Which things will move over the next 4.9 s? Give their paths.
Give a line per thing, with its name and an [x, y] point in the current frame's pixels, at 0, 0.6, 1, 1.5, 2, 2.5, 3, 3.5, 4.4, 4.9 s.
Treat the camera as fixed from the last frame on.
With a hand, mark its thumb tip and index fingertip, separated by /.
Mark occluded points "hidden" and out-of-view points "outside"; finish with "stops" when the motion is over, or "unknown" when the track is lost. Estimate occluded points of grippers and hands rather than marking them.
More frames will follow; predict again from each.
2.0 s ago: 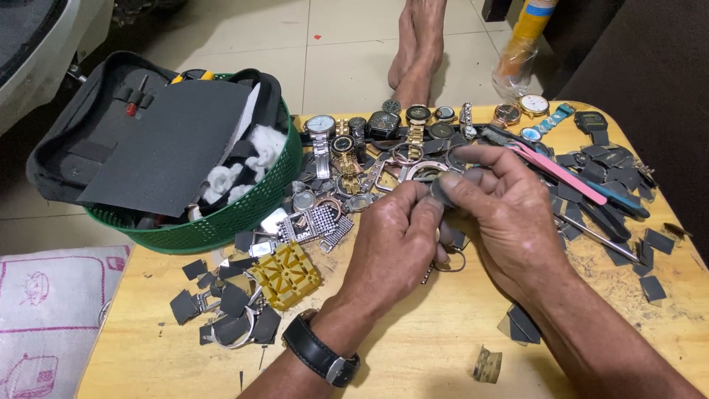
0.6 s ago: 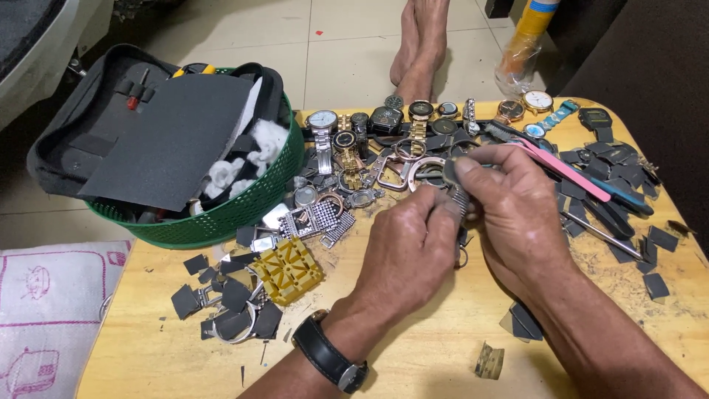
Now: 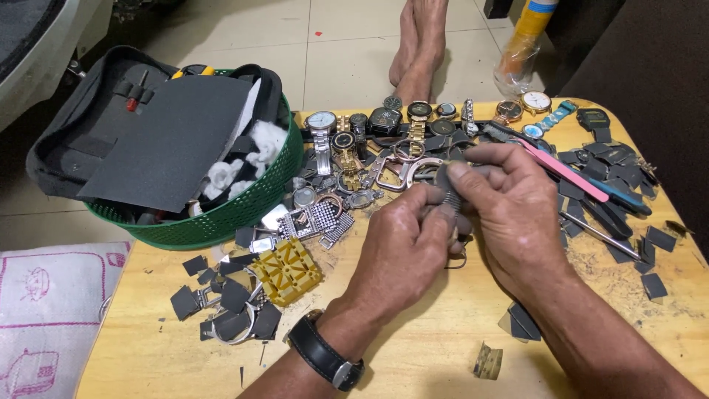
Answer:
gold watch case with metal link band: [449, 206] [438, 218] [436, 220] [441, 218] [435, 221] [430, 208] [443, 216] [446, 213] [441, 203] [450, 211]
small dark sandpaper piece: [448, 177] [435, 192] [432, 195] [429, 190] [427, 196] [437, 185] [435, 193] [440, 187] [448, 188] [454, 177]
left hand: [449, 218]/[457, 208] [436, 204]/[446, 199] [430, 200]/[441, 187] [436, 208]/[447, 195] [430, 208]/[421, 178] [442, 217]/[434, 184] [441, 210]/[442, 213] [436, 209]/[445, 203] [439, 218]/[444, 220] [442, 229]/[452, 222]
right hand: [462, 175]/[469, 150] [450, 187]/[454, 151] [444, 190]/[448, 151] [444, 188]/[448, 147] [439, 193]/[441, 156] [454, 182]/[457, 162] [447, 196]/[455, 156] [457, 185]/[458, 156] [455, 184]/[458, 160] [460, 178]/[465, 153]

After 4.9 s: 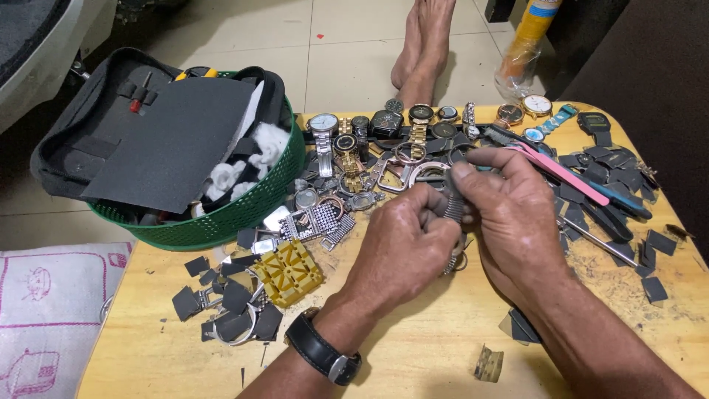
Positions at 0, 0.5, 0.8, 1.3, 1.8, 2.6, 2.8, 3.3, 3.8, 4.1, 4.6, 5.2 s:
gold watch case with metal link band: [451, 212] [454, 209] [438, 206] [438, 215] [433, 213] [440, 218] [432, 222] [423, 222] [433, 205] [428, 207] [429, 205] [434, 213]
small dark sandpaper piece: [454, 177] [452, 183] [443, 184] [449, 187] [442, 184] [459, 165] [438, 189] [425, 186] [438, 194] [445, 193] stops
left hand: [443, 230]/[452, 222] [465, 228]/[457, 238] [453, 213]/[454, 221] [456, 220]/[462, 216] [453, 214]/[459, 216] [436, 196]/[446, 203] [424, 188]/[441, 202] [414, 193]/[432, 187] [432, 210]/[447, 162] [436, 211]/[428, 166] [439, 210]/[427, 159] [445, 218]/[431, 161]
right hand: [461, 178]/[466, 154] [463, 180]/[465, 150] [456, 181]/[459, 154] [459, 182]/[462, 156] [452, 183]/[443, 165] [466, 178]/[477, 144] [441, 197]/[437, 184] [456, 184]/[435, 187] [447, 190]/[454, 150] [455, 188]/[468, 144] [454, 182]/[450, 167] [453, 182]/[456, 159]

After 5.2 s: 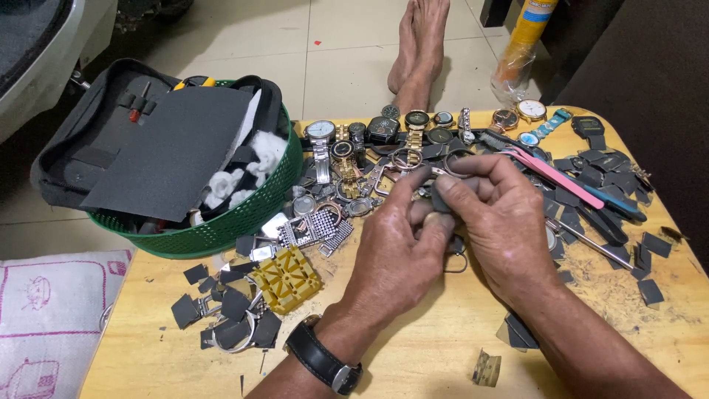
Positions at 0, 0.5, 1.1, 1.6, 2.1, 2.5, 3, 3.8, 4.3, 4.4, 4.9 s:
small dark sandpaper piece: [440, 196] [459, 183] [442, 187] [434, 198] [450, 188] [447, 190] [455, 187] [453, 170] [429, 198] [432, 197] [444, 186]
left hand: [440, 224]/[427, 168] [456, 230]/[455, 220] [454, 231]/[457, 220] [442, 219]/[451, 210] [445, 229]/[460, 213] [450, 219]/[452, 205] [450, 228]/[457, 213] [435, 207]/[448, 202] [431, 215]/[460, 199] [432, 217]/[450, 200] [447, 220]/[455, 215]
right hand: [448, 188]/[451, 165] [468, 177]/[476, 159] [452, 185]/[455, 164] [442, 194]/[438, 177] [458, 180]/[466, 158] [455, 185]/[467, 148] [462, 181]/[468, 161] [472, 167]/[460, 163] [441, 196]/[442, 162] [445, 195]/[448, 165] [455, 185]/[460, 167]

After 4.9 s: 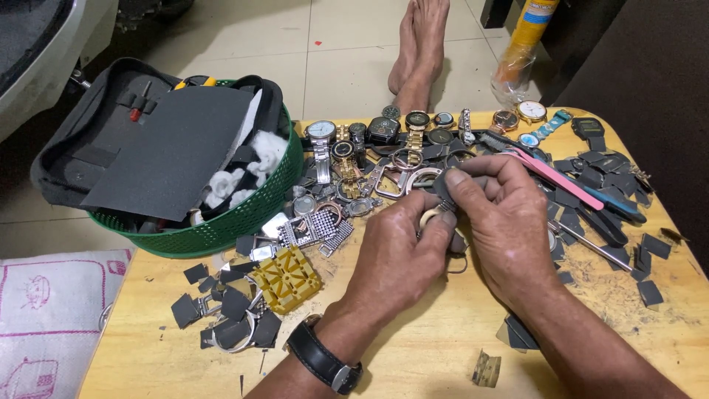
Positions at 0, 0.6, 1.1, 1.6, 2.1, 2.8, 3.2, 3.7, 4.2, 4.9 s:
small dark sandpaper piece: [445, 187] [446, 192] [449, 190] [449, 190] [452, 184] [436, 202] [446, 192] [433, 204] [446, 187] [450, 183]
left hand: [448, 221]/[456, 216] [440, 229]/[456, 213] [451, 227]/[457, 222] [445, 227]/[454, 219] [443, 226]/[455, 220] [435, 221]/[437, 172] [450, 223]/[455, 216] [434, 216]/[441, 199] [444, 225]/[454, 216] [442, 223]/[456, 216]
right hand: [455, 186]/[461, 168] [455, 188]/[456, 163] [458, 187]/[461, 155] [459, 185]/[461, 157] [463, 184]/[463, 157] [447, 193]/[453, 159] [456, 187]/[461, 168] [442, 197]/[443, 163] [458, 184]/[459, 165] [459, 182]/[459, 162]

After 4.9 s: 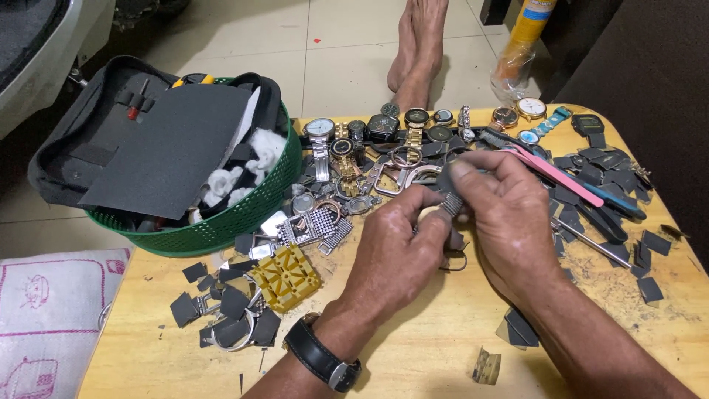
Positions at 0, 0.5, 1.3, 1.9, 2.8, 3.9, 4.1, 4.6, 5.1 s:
gold watch case with metal link band: [433, 212] [428, 213] [424, 217] [425, 214] [424, 224] [428, 227] [419, 219] [418, 217] [420, 205]
small dark sandpaper piece: [449, 180] [453, 179] [438, 190] [449, 187] [448, 193] [458, 187] [446, 197] [441, 194] [433, 195]
left hand: [441, 220]/[455, 213] [446, 215]/[455, 209] [444, 195]/[446, 220] [444, 215]/[452, 210] [452, 226]/[450, 222] [453, 226]/[453, 226] [443, 215]/[444, 213] [436, 217]/[447, 213] [430, 210]/[437, 202]
right hand: [458, 179]/[458, 159] [461, 180]/[460, 160] [448, 190]/[440, 156] [459, 178]/[446, 160] [453, 187]/[453, 160] [464, 179]/[467, 160] [454, 188]/[459, 151] [450, 187]/[453, 156] [441, 190]/[442, 157]

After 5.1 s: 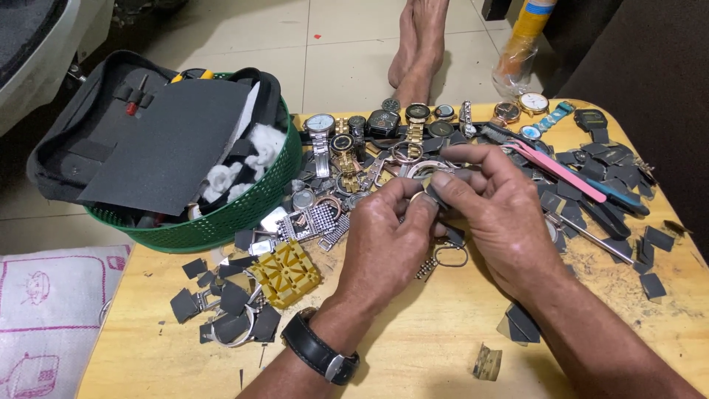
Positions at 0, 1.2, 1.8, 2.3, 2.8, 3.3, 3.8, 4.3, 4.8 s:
gold watch case with metal link band: [421, 201] [431, 203] [440, 210] [441, 217] [429, 216] [432, 220] [428, 219] [426, 211] [431, 206]
small dark sandpaper piece: [434, 191] [441, 185] [455, 180] [461, 177] [446, 184] [461, 175] [454, 187] [460, 173] [431, 186]
left hand: [431, 205]/[438, 198] [443, 211]/[451, 207] [454, 218]/[455, 214] [453, 224]/[459, 216] [461, 217]/[452, 213] [445, 226]/[461, 216] [453, 217]/[453, 222] [446, 211]/[453, 215] [429, 212]/[463, 189]
right hand: [443, 185]/[444, 152] [448, 184]/[446, 163] [462, 175]/[467, 151] [469, 171]/[473, 149] [457, 179]/[463, 147] [471, 169]/[465, 149] [460, 178]/[464, 144] [469, 168]/[469, 156] [441, 186]/[440, 156]

